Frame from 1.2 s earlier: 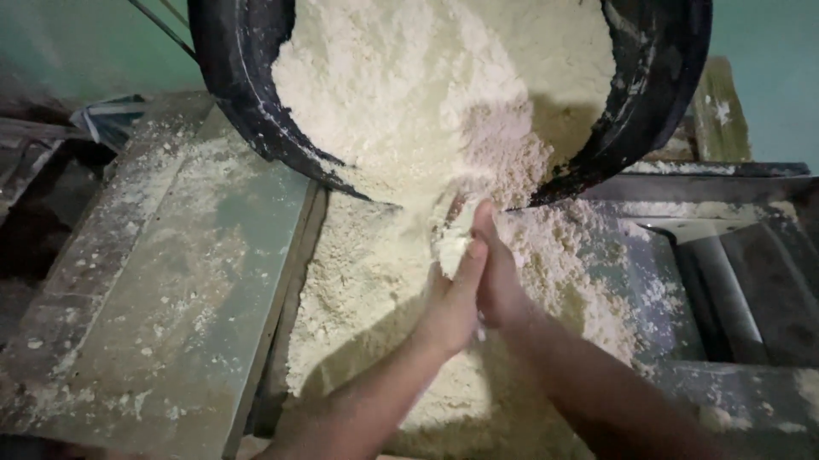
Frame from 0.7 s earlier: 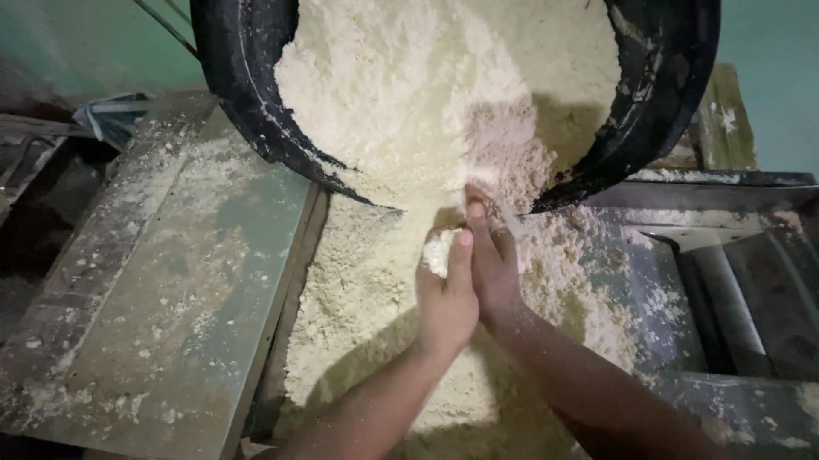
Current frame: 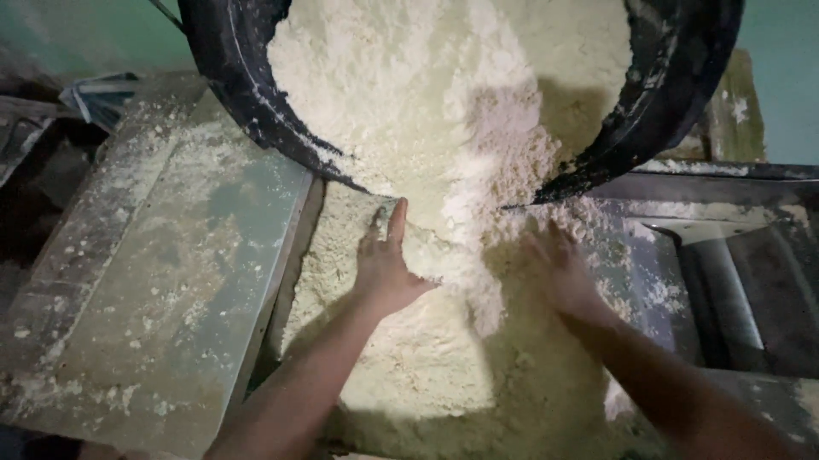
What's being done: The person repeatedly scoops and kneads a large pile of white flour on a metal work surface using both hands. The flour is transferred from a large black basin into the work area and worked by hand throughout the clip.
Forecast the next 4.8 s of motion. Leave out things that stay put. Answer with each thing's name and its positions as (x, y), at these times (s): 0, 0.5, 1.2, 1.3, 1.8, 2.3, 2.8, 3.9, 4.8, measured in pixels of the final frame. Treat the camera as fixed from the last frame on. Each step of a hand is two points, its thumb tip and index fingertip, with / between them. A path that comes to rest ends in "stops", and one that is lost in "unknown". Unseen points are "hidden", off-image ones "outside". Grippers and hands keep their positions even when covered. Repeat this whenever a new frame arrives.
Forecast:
pile of white flour: (454, 287) (464, 257) (450, 228) (448, 232) (455, 262) (463, 302) (467, 252) (441, 222) (447, 272)
left hand: (435, 287)/(400, 203) (488, 211)/(443, 201) (478, 217)/(487, 267) (493, 195)/(476, 226) (495, 260)/(481, 208) (453, 322)/(471, 244) (501, 254)/(448, 197) (496, 216)/(481, 225) (432, 275)/(388, 198)
right hand: (519, 251)/(521, 227) (490, 210)/(510, 228) (473, 228)/(477, 206) (480, 209)/(462, 237) (484, 205)/(480, 189) (502, 304)/(525, 244) (481, 229)/(505, 225) (489, 224)/(463, 231) (478, 233)/(512, 206)

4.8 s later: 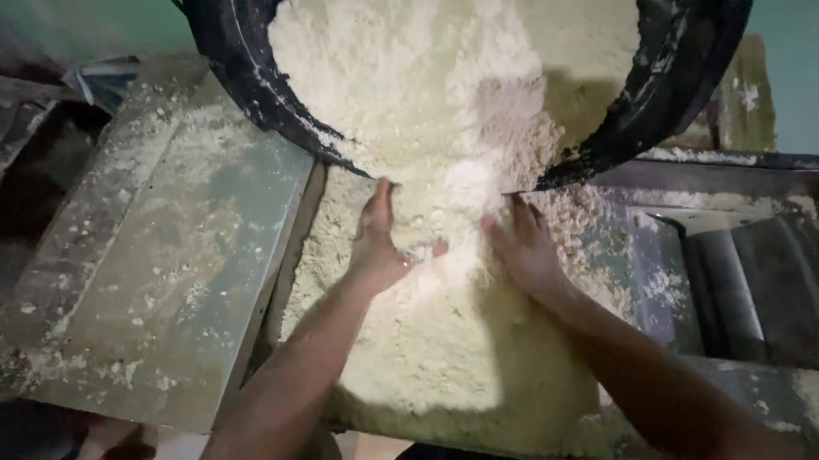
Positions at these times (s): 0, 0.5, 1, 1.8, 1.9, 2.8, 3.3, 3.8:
pile of white flour: (448, 262) (449, 240) (444, 213) (449, 245) (454, 246) (440, 220) (445, 294) (450, 252)
left hand: (433, 265)/(390, 187) (473, 223)/(426, 255) (486, 190)/(456, 231) (441, 254)/(398, 182) (468, 228)/(418, 181) (485, 201)/(484, 204) (480, 323)/(451, 248) (455, 276)/(427, 195)
right hand: (479, 224)/(514, 198) (478, 189)/(499, 215) (455, 232)/(460, 218) (477, 219)/(506, 205) (473, 202)/(490, 203) (506, 260)/(464, 240) (464, 302)/(458, 309) (467, 236)/(497, 204)

